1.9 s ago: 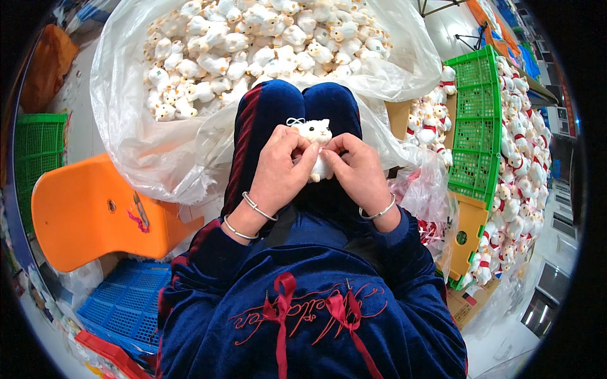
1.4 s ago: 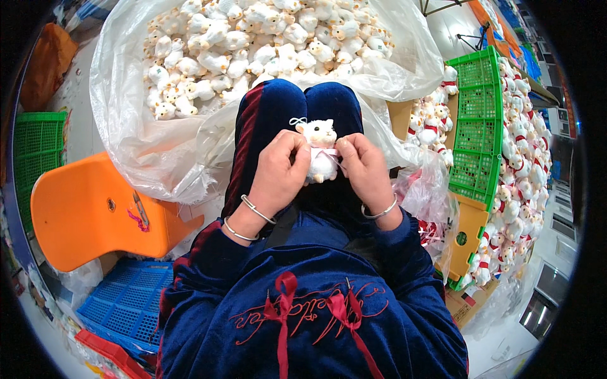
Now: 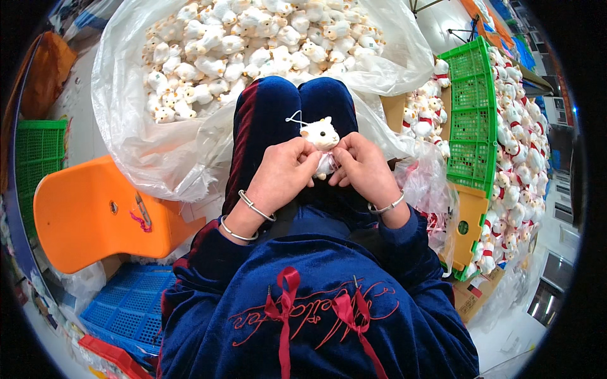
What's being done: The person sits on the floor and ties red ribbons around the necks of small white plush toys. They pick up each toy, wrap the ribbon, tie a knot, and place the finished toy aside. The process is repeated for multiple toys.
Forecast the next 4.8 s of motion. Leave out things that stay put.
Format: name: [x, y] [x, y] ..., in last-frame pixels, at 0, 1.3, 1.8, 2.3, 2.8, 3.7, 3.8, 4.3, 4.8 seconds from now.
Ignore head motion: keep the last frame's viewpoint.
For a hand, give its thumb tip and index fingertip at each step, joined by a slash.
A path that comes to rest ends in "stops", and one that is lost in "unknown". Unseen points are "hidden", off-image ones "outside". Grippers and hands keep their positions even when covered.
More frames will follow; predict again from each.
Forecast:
white plush lamb: [322, 146] [311, 143] [312, 144] [311, 145] [358, 111] hidden hidden hidden hidden
red band with pink ribbon ties: [325, 155] [312, 151] [312, 151] [311, 150] [350, 122] hidden hidden hidden hidden
left hand: [321, 156]/[315, 159] [309, 154]/[297, 156] [310, 152]/[298, 156] [305, 151]/[299, 156] [292, 133]/[295, 130] [388, 136]/[386, 134] [395, 141]/[393, 139] [390, 129]/[386, 125] [390, 131]/[386, 128]
right hand: [332, 148]/[335, 155] [322, 147]/[319, 152] [322, 147]/[321, 152] [321, 148]/[325, 154] [351, 136]/[378, 110] [459, 344]/[459, 333] [456, 348]/[456, 336] [445, 365]/[448, 348] [439, 318]/[434, 295]

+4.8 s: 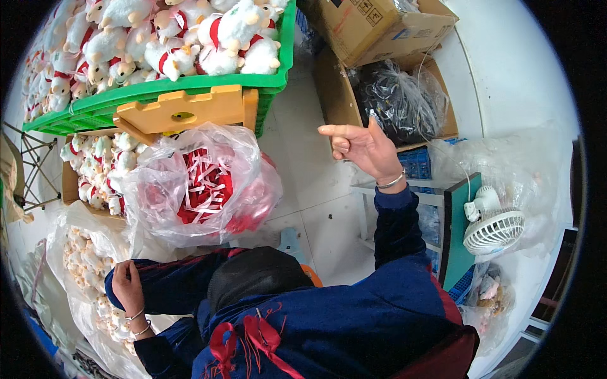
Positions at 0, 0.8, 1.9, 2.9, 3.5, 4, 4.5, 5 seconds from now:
white plush lamb: hidden hidden hidden hidden hidden hidden [139, 342] [189, 348]
white plush lamb: hidden hidden hidden hidden hidden [150, 256] [108, 271] [130, 320]
white plush lamb: hidden hidden hidden hidden hidden hidden [126, 289] [115, 329]
left hand: [130, 265]/[130, 265] [132, 274]/[132, 274] [133, 314]/[161, 287] [111, 377]/[95, 365] [148, 316]/[145, 312] [161, 280]/[164, 282] [150, 348]/[138, 337] [160, 349]/[138, 351]
right hand: [371, 116]/[318, 133] [360, 149]/[368, 149] [363, 124]/[371, 125] [111, 269]/[115, 260] [155, 264]/[144, 257] [147, 266]/[138, 255] [102, 285]/[97, 273] [128, 344]/[121, 324]

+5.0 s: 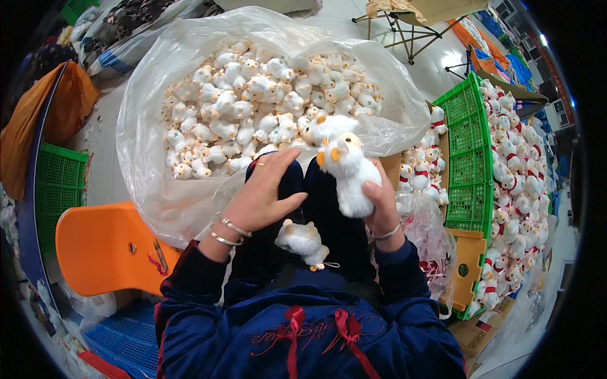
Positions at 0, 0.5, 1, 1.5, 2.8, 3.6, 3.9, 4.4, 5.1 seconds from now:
white plush lamb: [351, 175] [321, 248] [322, 245] [321, 245] [315, 250] [330, 252] stops
white plush lamb: [329, 128] [317, 187] [317, 187] [317, 187] [317, 187] [319, 203] [314, 194] [312, 181] [343, 175]
left hand: [304, 202]/[301, 155] [316, 229]/[316, 226] [314, 227]/[317, 223] [312, 229]/[316, 224] [308, 231]/[314, 227] [295, 213]/[300, 211] [289, 194]/[292, 191] [287, 187]/[289, 187] [326, 183]/[343, 147]
right hand: [363, 184]/[355, 161] [452, 336]/[463, 238] [491, 347]/[491, 360] [494, 359]/[519, 351] [449, 167]/[367, 105] [408, 88]/[398, 102] [336, 129]/[337, 133] [320, 152]/[322, 143] [352, 150]/[333, 164]

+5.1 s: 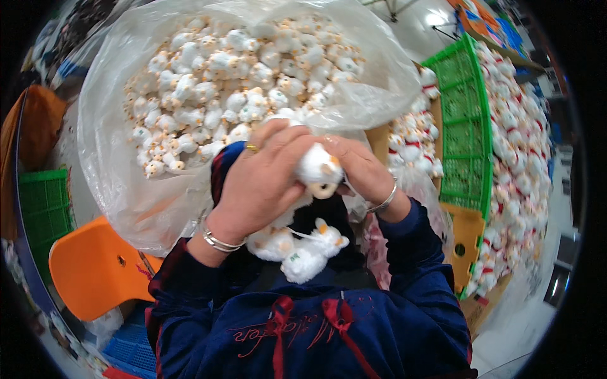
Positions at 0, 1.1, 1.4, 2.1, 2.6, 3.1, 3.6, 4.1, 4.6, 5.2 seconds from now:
white plush lamb: [318, 171] [267, 234] [266, 236] [277, 278] [275, 270] [273, 256] [267, 253] [272, 307] [342, 334] [287, 349]
red band with pink ribbon ties: hidden [423, 240] [441, 240] [371, 236] [298, 233] [288, 235] [294, 230] [315, 204] [287, 236] [295, 234]
left hand: [297, 181]/[313, 139] [261, 244]/[266, 211] [259, 246]/[266, 213] [267, 299]/[284, 241] [271, 292]/[281, 232] [270, 269]/[267, 226] [266, 268]/[268, 227] [267, 323]/[281, 286] [325, 346]/[350, 317] [277, 354]/[299, 328]
right hand: [326, 140]/[304, 156] [420, 242]/[419, 244] [445, 239]/[443, 241] [382, 233]/[376, 226] [296, 214]/[291, 216] [295, 224]/[281, 222] [297, 230]/[286, 222] [320, 202]/[321, 194] [298, 235]/[301, 226] [317, 248]/[321, 239]

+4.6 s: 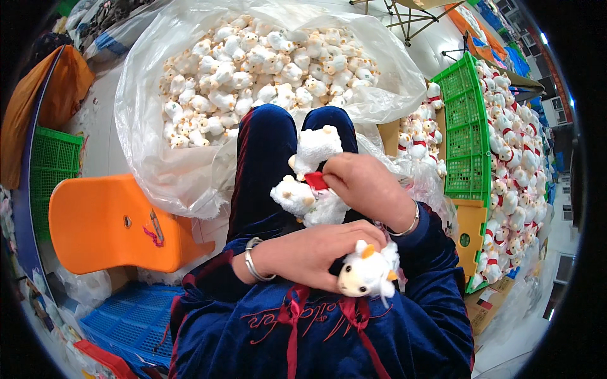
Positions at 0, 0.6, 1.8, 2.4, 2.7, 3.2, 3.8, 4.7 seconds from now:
white plush lamb: [370, 269] [316, 276] [308, 155] [288, 138] [288, 145] [289, 146] [290, 142] [306, 150]
red band with pink ribbon ties: [317, 180] [326, 173] hidden [310, 135] [304, 141] [311, 144] [308, 143] [306, 151]
left hand: [351, 289]/[378, 248] [301, 294]/[331, 252] [309, 163]/[304, 144] [290, 134]/[286, 128] [289, 152]/[279, 153] [286, 154]/[288, 145] [288, 149]/[292, 139] [305, 164]/[287, 152]
right hand: [328, 178]/[330, 173] [346, 184]/[347, 182] [328, 151]/[328, 149] [296, 145]/[308, 134] [298, 152]/[303, 144] [319, 167]/[316, 146] [309, 140]/[304, 133] [318, 156]/[314, 146]

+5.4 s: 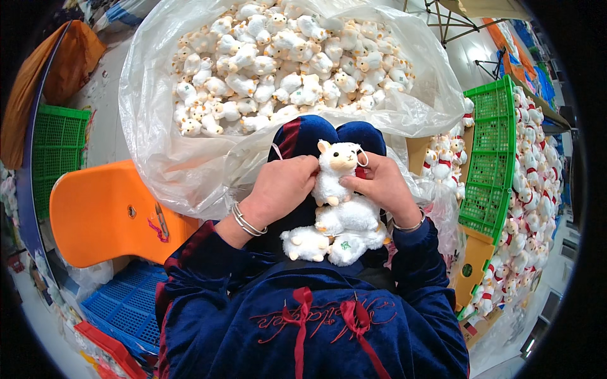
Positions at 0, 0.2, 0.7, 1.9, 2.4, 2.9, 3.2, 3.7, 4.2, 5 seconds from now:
white plush lamb: [335, 171] [335, 170] [344, 161] [357, 192] [358, 189] [358, 189] [358, 188] [353, 189] [349, 160] [346, 150]
red band with pink ribbon ties: [358, 172] [359, 169] [344, 161] [348, 166] [342, 173] [342, 172] [343, 170] [357, 163] [372, 166] [344, 152]
left hand: [315, 177]/[312, 172] [318, 179]/[311, 175] [331, 170]/[325, 159] [333, 177]/[334, 165] [330, 179]/[335, 161] [340, 180]/[340, 166] [344, 178]/[344, 164] [340, 174]/[344, 161] [332, 165]/[331, 156] [342, 154]/[322, 153]
right hand: [339, 180]/[339, 164] [343, 178]/[347, 167] [353, 170]/[356, 157] [354, 207]/[356, 173] [358, 204]/[356, 173] [357, 205]/[355, 172] [358, 204]/[356, 171] [356, 203]/[358, 173] [348, 175]/[353, 148] [352, 161]/[353, 153]

